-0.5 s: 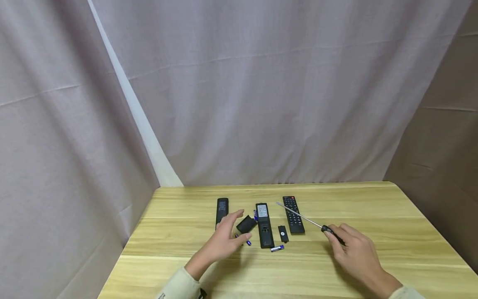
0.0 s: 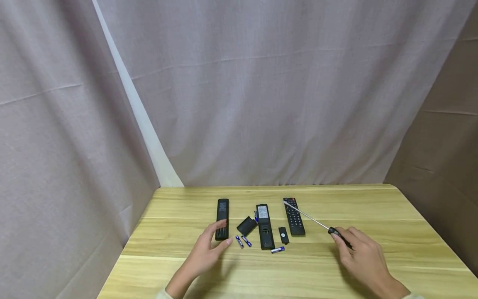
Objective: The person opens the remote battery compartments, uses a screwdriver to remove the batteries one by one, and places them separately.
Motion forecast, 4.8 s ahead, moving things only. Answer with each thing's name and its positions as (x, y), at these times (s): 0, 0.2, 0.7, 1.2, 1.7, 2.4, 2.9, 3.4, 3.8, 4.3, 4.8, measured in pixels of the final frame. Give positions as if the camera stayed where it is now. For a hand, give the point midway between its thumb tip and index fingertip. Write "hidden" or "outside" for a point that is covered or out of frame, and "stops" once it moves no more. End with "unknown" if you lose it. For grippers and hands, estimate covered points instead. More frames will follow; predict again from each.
screwdriver with black and yellow handle: (322, 225) (328, 223) (334, 221) (327, 224) (335, 221) (358, 218) (358, 217) (357, 219) (355, 214) stops
left hand: (237, 228) (236, 228) (237, 224) (239, 224) (239, 225) (233, 226) (233, 229) (232, 227) (231, 224) (232, 225) (265, 220)
right hand: (341, 232) (345, 230) (349, 227) (340, 235) (348, 234) (369, 231) (370, 227) (367, 231) (365, 218) (339, 218) (342, 221)

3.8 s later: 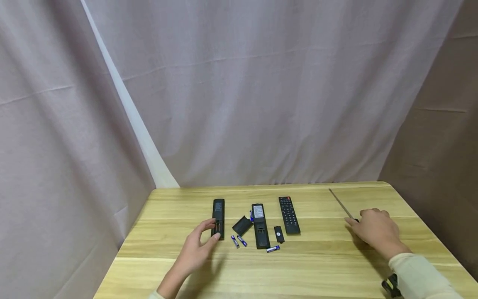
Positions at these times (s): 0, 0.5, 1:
left hand: (227, 224) (227, 225) (260, 219)
right hand: (359, 216) (334, 216) (336, 219)

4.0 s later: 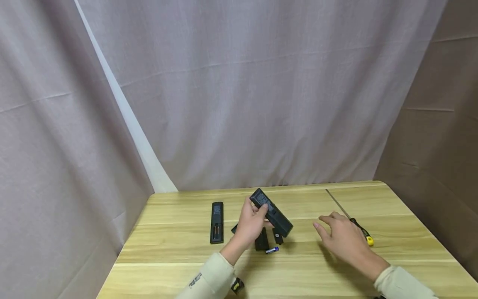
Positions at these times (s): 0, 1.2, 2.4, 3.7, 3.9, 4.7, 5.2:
right hand: (323, 221) (300, 226) (284, 226) (287, 222) stops

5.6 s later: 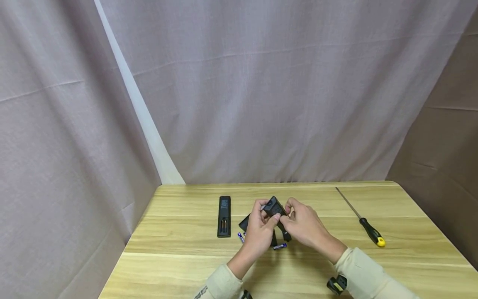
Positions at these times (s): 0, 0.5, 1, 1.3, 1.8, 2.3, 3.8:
black remote with red button: (279, 213) (276, 214) (272, 215) (267, 213) (261, 213) (257, 212) (250, 212)
plain black battery cover: hidden hidden hidden (284, 226) (284, 227) (299, 229) (324, 241)
left hand: (283, 207) (279, 207) (274, 207) (270, 206) (262, 205) (259, 205) (252, 204)
right hand: (292, 215) (291, 219) (291, 222) (289, 227) (291, 229) (301, 232) (330, 251)

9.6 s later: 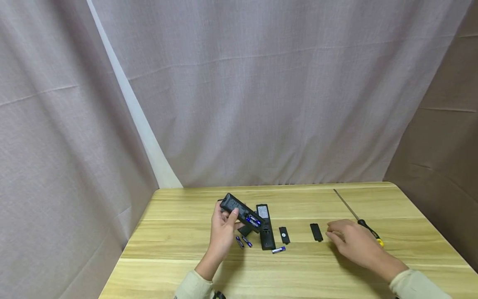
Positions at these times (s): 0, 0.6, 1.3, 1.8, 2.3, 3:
right hand: (332, 231) (374, 228) (375, 231) unknown

